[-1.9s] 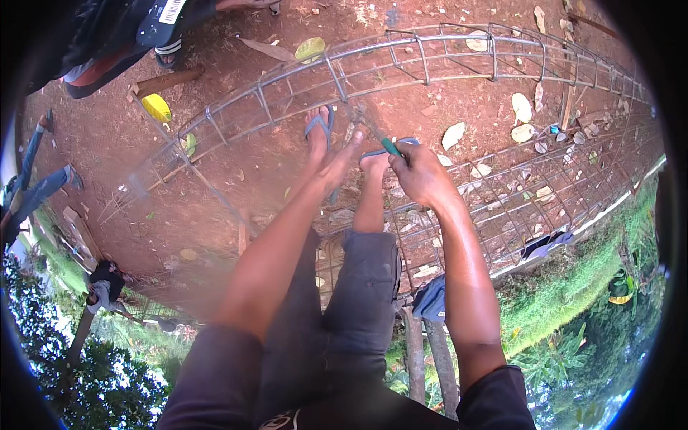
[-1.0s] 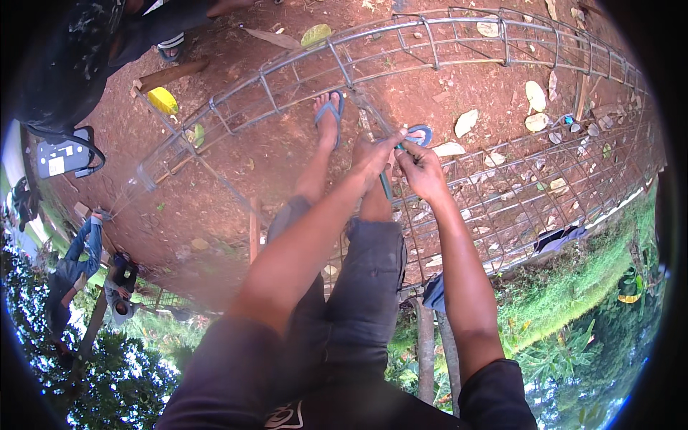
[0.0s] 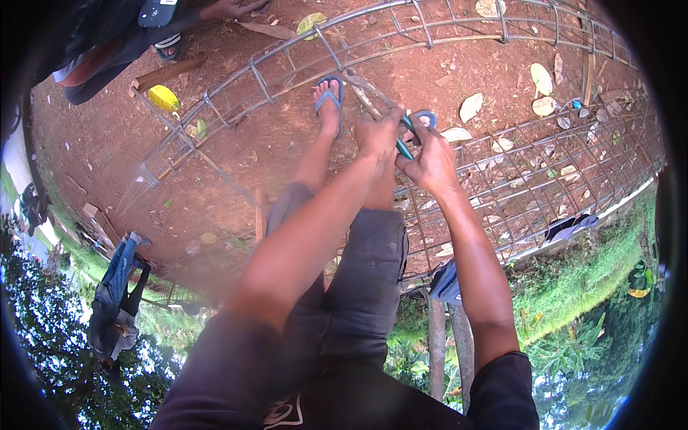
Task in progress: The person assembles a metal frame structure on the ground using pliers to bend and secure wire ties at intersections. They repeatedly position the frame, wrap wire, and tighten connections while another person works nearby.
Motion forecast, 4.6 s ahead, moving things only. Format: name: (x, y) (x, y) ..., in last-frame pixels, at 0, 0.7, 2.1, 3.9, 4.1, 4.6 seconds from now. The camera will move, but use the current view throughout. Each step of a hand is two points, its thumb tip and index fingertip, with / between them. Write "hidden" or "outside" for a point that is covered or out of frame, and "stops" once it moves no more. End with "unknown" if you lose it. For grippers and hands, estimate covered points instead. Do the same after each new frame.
green-handled pliers: (384, 114) (397, 122) (382, 124) (363, 132) (368, 130) (364, 126)
thin metal tie wire: (371, 99) (390, 91) (375, 101) (372, 96) (386, 85) hidden
left hand: (403, 104)/(401, 116) (404, 121)/(389, 126) (397, 112)/(396, 122) (385, 115)/(387, 125) (390, 112)/(382, 116) (377, 107)/(381, 115)
right hand: (407, 157)/(416, 116) (393, 160)/(388, 153) (392, 165)/(403, 148) (370, 168)/(353, 172) (357, 174)/(361, 162) (364, 168)/(357, 171)

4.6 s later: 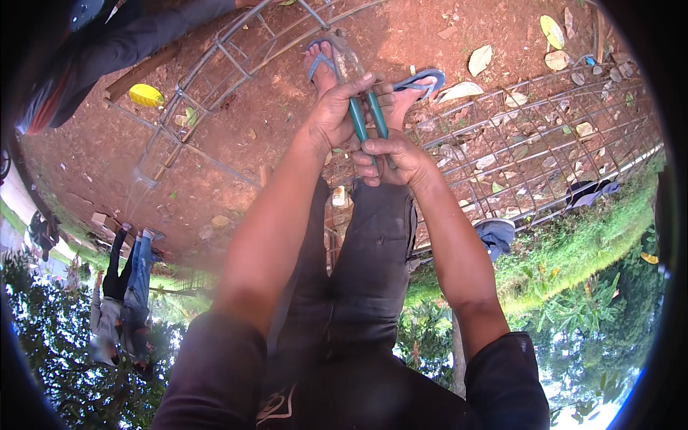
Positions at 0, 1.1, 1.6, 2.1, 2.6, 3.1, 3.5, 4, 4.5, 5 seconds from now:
green-handled pliers: (358, 95) (403, 137) (386, 123) (408, 123) (425, 111) (399, 123) (426, 142) (459, 30) outside outside
thin metal tie wire: hidden (327, 109) (343, 107) (293, 88) (290, 118) (304, 175) (259, 178) (242, 181) (279, 173) (313, 147)
left hand: (371, 71)/(377, 78) (330, 96)/(336, 98) (352, 88)/(361, 98) (296, 72)/(300, 76) (302, 110)/(300, 110) (315, 167)/(320, 161) (265, 167)/(272, 163) (245, 171)/(252, 164) (286, 167)/(290, 162) (294, 143)/(306, 139)
right hand: (363, 144)/(356, 147) (409, 170)/(416, 167) (389, 171)/(387, 163) (427, 156)/(429, 143) (429, 146)/(435, 155) (412, 154)/(426, 154) (425, 168)/(443, 159) (444, 66)/(477, 62) (455, 11)/outside (324, 136)/(323, 138)

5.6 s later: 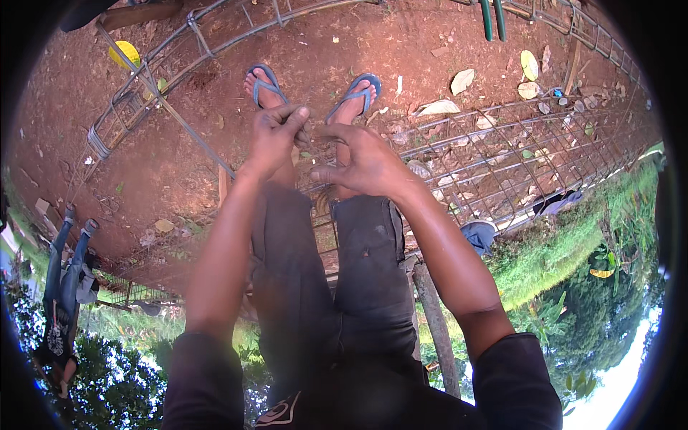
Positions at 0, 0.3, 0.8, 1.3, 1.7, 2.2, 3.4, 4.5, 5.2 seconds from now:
thin metal tie wire: (312, 131) (312, 130) (313, 116) (334, 112) (344, 88) (329, 42) (310, 33) (303, 34) (298, 25)
left hand: (305, 112)/(311, 116) (276, 100)/(291, 101) (291, 88)/(288, 83) (294, 60)/(282, 52) (297, 27)/(285, 17) (304, 29)/(285, 24) (294, 22)/outside (298, 20)/(291, 9) (290, 30)/(297, 12)
right hand: (324, 171)/(333, 136) (323, 132)/(315, 146) (323, 120)/(316, 127) (342, 109)/(336, 110) (358, 106)/(353, 106) (335, 48)/(334, 48) (302, 27)/(302, 23) (293, 32)/(292, 29) (299, 30)/(299, 32)

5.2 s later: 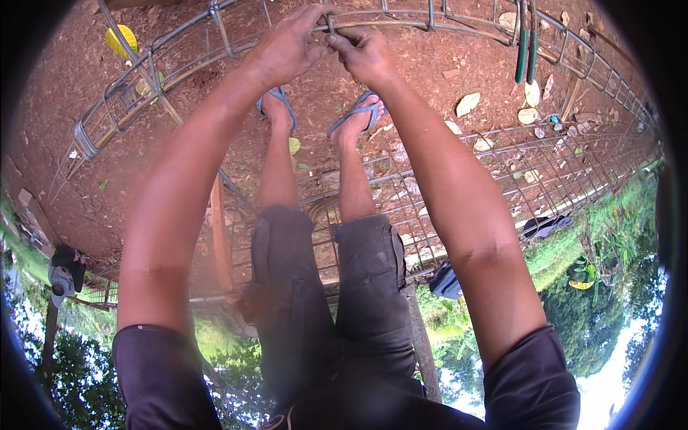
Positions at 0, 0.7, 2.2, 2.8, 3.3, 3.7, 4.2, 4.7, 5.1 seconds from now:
thin metal tie wire: (330, 34) (333, 39) (343, 45) (338, 32) (338, 28) (354, 30) (341, 44) (309, 72) (312, 56)
left hand: (324, 40)/(334, 20) (303, 28)/outside (327, 30)/(320, 24) (332, 31)/(332, 26) (331, 33)/(331, 26) (335, 33)/(334, 27) (331, 32)/(319, 27) (327, 33)/(310, 27) (325, 53)/(309, 48)
right hand: (329, 39)/(327, 41) (327, 45)/(326, 39) (348, 59)/(353, 54) (333, 51)/(347, 50) (343, 18)/(342, 15) (369, 25)/(364, 30) (344, 47)/(353, 52) (304, 67)/(289, 78) (502, 56)/(517, 56)

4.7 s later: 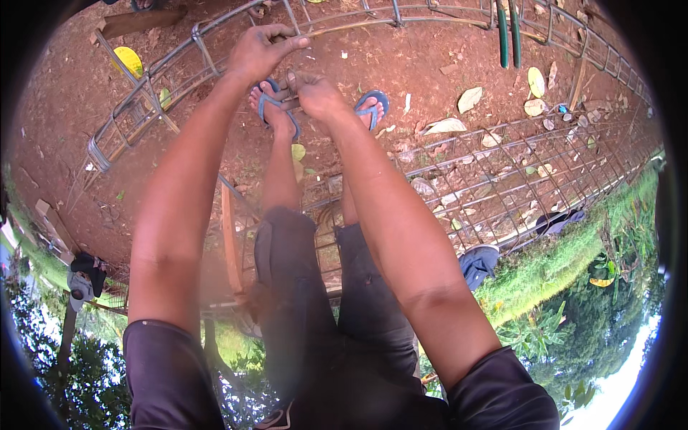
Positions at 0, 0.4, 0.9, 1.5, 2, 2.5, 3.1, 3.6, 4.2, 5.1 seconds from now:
green-handled pliers: (507, 18) (505, 20) (511, 6) (371, 111) (364, 92) (365, 89) (328, 121) (334, 93) (352, 111) (319, 119)
thin metal tie wire: (292, 81) (288, 66) (296, 69) (311, 49) (311, 49) (316, 51) (325, 59) (323, 55) (321, 61) hidden
left hand: (306, 42)/(292, 38) (299, 62)/(288, 59) (293, 89)/(283, 87) (373, 134)/(362, 112) (340, 88)/(355, 78) (367, 69)/(368, 81) (356, 98)/(353, 108) (355, 85)/(339, 88) (367, 79)/(367, 92) (334, 104)/(334, 117)
right hand: (288, 76)/(276, 88) (482, 42)/(500, 40) (502, 29)/(519, 27) (388, 150)/(402, 153) (382, 120)/(402, 125) (376, 115)/(393, 118) (342, 141)/(320, 155) (328, 123)/(338, 112) (362, 164)/(353, 154) (329, 170)/(335, 160)

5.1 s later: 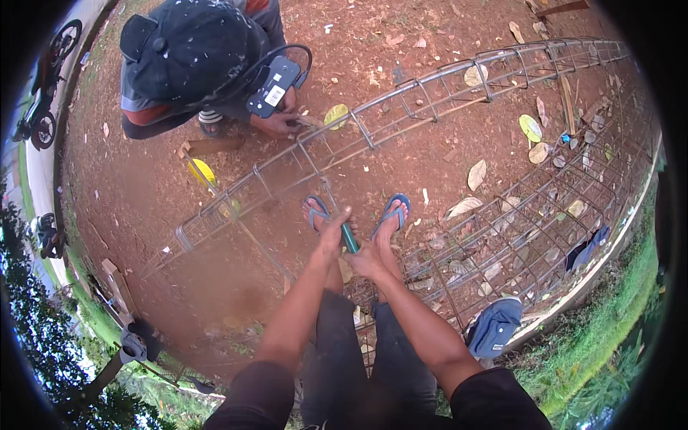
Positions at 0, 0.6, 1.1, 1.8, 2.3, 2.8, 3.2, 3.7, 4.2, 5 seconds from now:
green-handled pliers: (342, 218) (343, 203) (325, 209) (333, 208) (336, 208) (345, 238) (381, 276) (397, 192) (398, 113) (551, 366)
thin metal tie wire: hidden (340, 179) (339, 178) (341, 181) (336, 195) (331, 208) (357, 235) (342, 247) (350, 271) (383, 374)
left hand: (351, 206)/(354, 216) (363, 187)/(364, 197) (355, 196)/(370, 199) (362, 189)/(367, 200) (362, 186)/(351, 198) (331, 213)/(332, 205) (358, 231)/(360, 225) (356, 243)/(357, 248) (328, 247)/(328, 247) outside
right hand: (353, 253)/(359, 247) (367, 234)/(382, 215) (359, 242)/(356, 250) (358, 247)/(363, 243) (353, 245)/(358, 233) (371, 263)/(362, 276) (381, 312)/(366, 307) (402, 231)/(413, 196) (407, 160)/(420, 133) (406, 409)/(396, 408)

